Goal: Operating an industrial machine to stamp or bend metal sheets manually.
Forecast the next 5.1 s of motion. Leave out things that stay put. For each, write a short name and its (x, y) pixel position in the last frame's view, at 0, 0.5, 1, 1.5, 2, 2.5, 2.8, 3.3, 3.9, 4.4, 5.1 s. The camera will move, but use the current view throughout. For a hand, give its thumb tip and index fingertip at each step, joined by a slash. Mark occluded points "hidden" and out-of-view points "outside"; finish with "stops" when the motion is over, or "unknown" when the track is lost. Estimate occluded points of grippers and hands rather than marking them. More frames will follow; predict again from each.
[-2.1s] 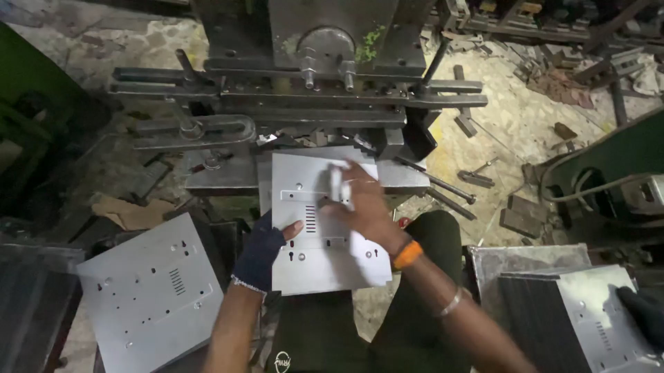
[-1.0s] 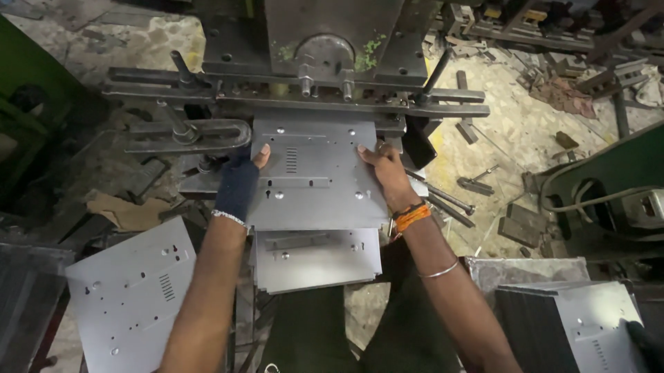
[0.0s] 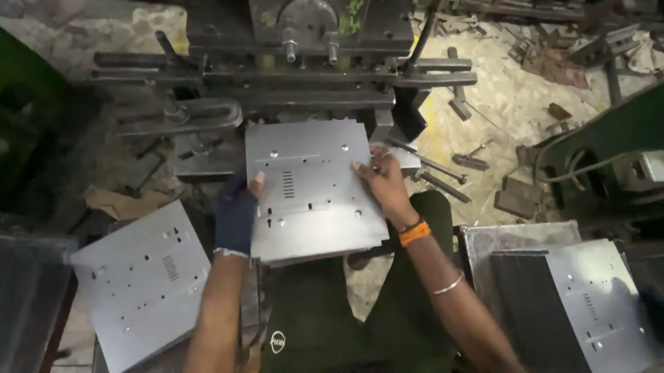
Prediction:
perforated metal sheet: (314, 190) (293, 223) stops
perforated metal sheet: (143, 282) (143, 282) (140, 290) (173, 271) (309, 154) (299, 147) (301, 147) (295, 179) (321, 205) (300, 151) (290, 150)
left hand: (261, 179)/(258, 170) (150, 259)/(139, 252) (95, 324)/(100, 345) (157, 270)/(156, 258) (272, 154)/(269, 148) (259, 143)/(256, 148) (262, 142)/(257, 151) (212, 176)/(260, 164) (287, 214)/(287, 197) (252, 146)/(251, 152) (250, 142)/(253, 146)
right hand: (356, 163)/(364, 152) (272, 243)/(264, 221) (175, 312)/(199, 273) (253, 305)/(248, 273) (360, 141)/(359, 144) (346, 134)/(354, 138) (349, 134)/(356, 136) (331, 162)/(342, 153) (348, 182)/(371, 154) (354, 139)/(362, 135) (348, 134)/(352, 129)

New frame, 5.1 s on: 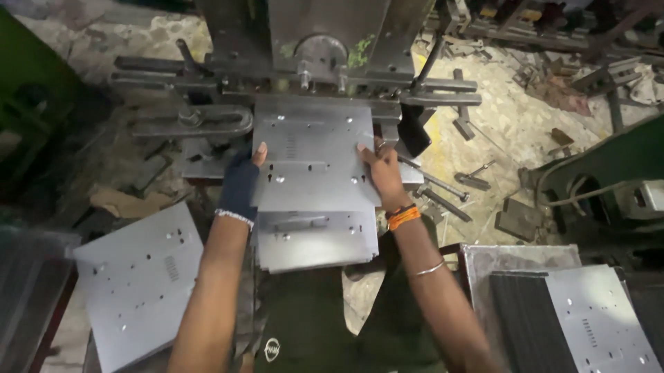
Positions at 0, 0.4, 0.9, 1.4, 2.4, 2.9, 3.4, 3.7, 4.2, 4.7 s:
perforated metal sheet: (315, 155) (309, 237) stops
perforated metal sheet: (145, 282) (145, 282) (128, 279) (270, 220) (312, 156) (303, 227) (321, 209) (321, 164) (313, 159) (300, 171)
left hand: (264, 146)/(265, 151) (161, 226)/(147, 219) (75, 308)/(86, 322) (227, 250)/(222, 233) (263, 148)/(264, 148) (234, 205)/(259, 190) (286, 226)/(290, 210) (274, 159)/(270, 158) (261, 149)/(263, 149) (251, 166)/(252, 166)
right hand: (360, 145)/(363, 141) (304, 192)/(297, 172) (156, 293)/(180, 257) (318, 229)/(325, 210) (352, 146)/(360, 150) (305, 194)/(301, 153) (356, 182)/(381, 160) (363, 153)/(361, 159) (355, 147)/(358, 145) (350, 162)/(354, 159)

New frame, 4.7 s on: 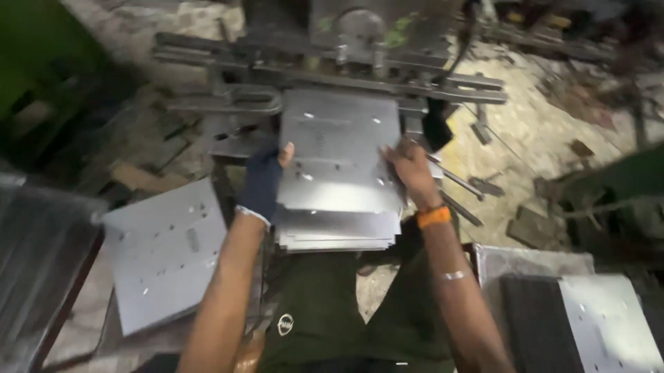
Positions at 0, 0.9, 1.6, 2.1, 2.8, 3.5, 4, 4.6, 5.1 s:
perforated metal sheet: (341, 151) (342, 212) (342, 212) (342, 212) (342, 212) (342, 212) (342, 212) hidden hidden
perforated metal sheet: (168, 252) (166, 243) (357, 154) (352, 139) (329, 207) (355, 147) (351, 143) (342, 178) (350, 207)
left hand: (290, 144)/(288, 145) (118, 266)/(114, 270) (322, 147)/(314, 140) (309, 125)/(303, 124) (299, 181)/(316, 172) (308, 133)/(307, 139) (302, 126)/(304, 124) (267, 156)/(260, 155) (122, 269)/(126, 291)
right hand: (387, 149)/(391, 147) (207, 259)/(212, 233) (401, 161)/(398, 167) (393, 140)/(403, 153) (331, 181)/(333, 127) (401, 143)/(405, 151) (394, 137)/(397, 133) (397, 150)/(412, 124) (195, 274)/(232, 238)

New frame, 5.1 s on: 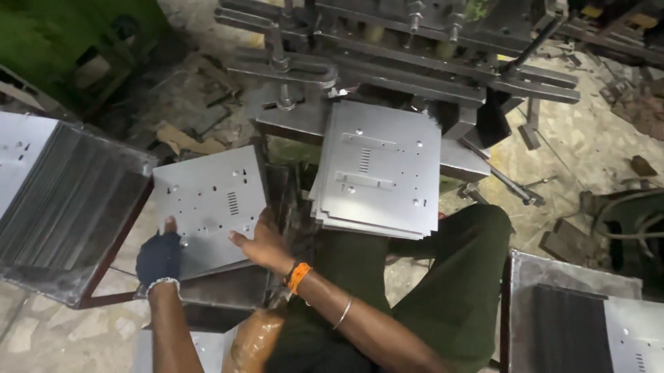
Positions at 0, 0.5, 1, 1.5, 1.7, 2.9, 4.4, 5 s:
perforated metal sheet: (211, 211) (264, 177) (415, 119) (403, 120) (409, 119) (419, 122) (405, 179) (405, 179)
left hand: (166, 219)/(166, 241) (229, 207)/(223, 205) (373, 120)/(368, 113) (352, 110)/(347, 114) (354, 108)/(351, 103) (368, 110)/(364, 109) (180, 212)/(153, 211) (193, 225)/(192, 218)
right hand: (231, 234)/(269, 206) (324, 221)/(339, 181) (460, 123)/(454, 130) (446, 119)/(443, 124) (448, 115)/(456, 111) (467, 118)/(458, 122) (268, 220)/(274, 194) (264, 225)/(271, 201)

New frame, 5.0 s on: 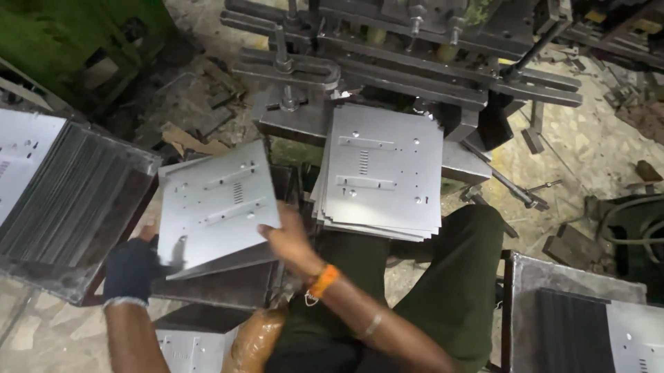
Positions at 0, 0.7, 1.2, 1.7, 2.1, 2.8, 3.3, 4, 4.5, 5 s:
perforated metal sheet: (219, 207) (408, 126) (404, 119) (402, 122) (389, 152) (413, 143) (402, 123) (399, 136) (399, 182) (399, 182)
left hand: (191, 227)/(191, 221) (371, 114)/(355, 107) (363, 99)/(352, 109) (359, 96)/(353, 97) (359, 141)/(353, 130) (365, 146)/(364, 136) (346, 115)/(345, 118) (346, 135)/(342, 141) (173, 217)/(153, 219) (175, 229)/(176, 227)
right hand: (261, 227)/(269, 204) (459, 133)/(456, 126) (449, 124)/(445, 128) (448, 122)/(455, 128) (424, 138)/(434, 122) (457, 145)/(465, 147) (446, 124)/(447, 123) (439, 137)/(458, 122) (259, 220)/(274, 196) (246, 223)/(257, 198)

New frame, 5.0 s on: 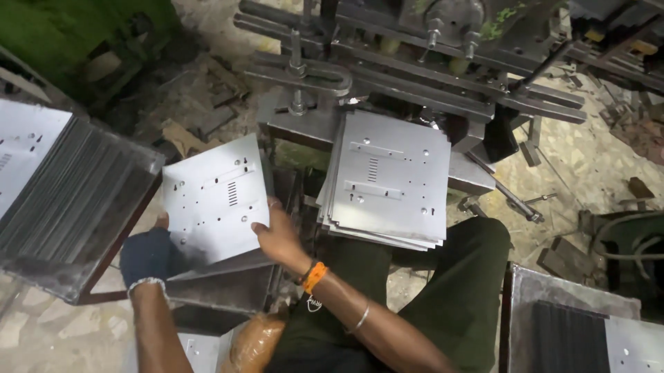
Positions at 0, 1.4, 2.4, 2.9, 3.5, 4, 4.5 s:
perforated metal sheet: (216, 203) (408, 135) (413, 146) (403, 138) (399, 142) (388, 171) (388, 171)
left hand: (173, 228)/(173, 226) (372, 111)/(365, 113) (385, 125)/(385, 133) (363, 106)/(361, 106) (362, 112)/(353, 114) (234, 176)/(224, 169) (179, 212)/(175, 234)
right hand: (249, 226)/(260, 201) (454, 128)/(461, 125) (465, 148)/(470, 147) (464, 131)/(459, 136) (458, 146)/(455, 147) (292, 206)/(293, 185) (245, 236)/(255, 219)

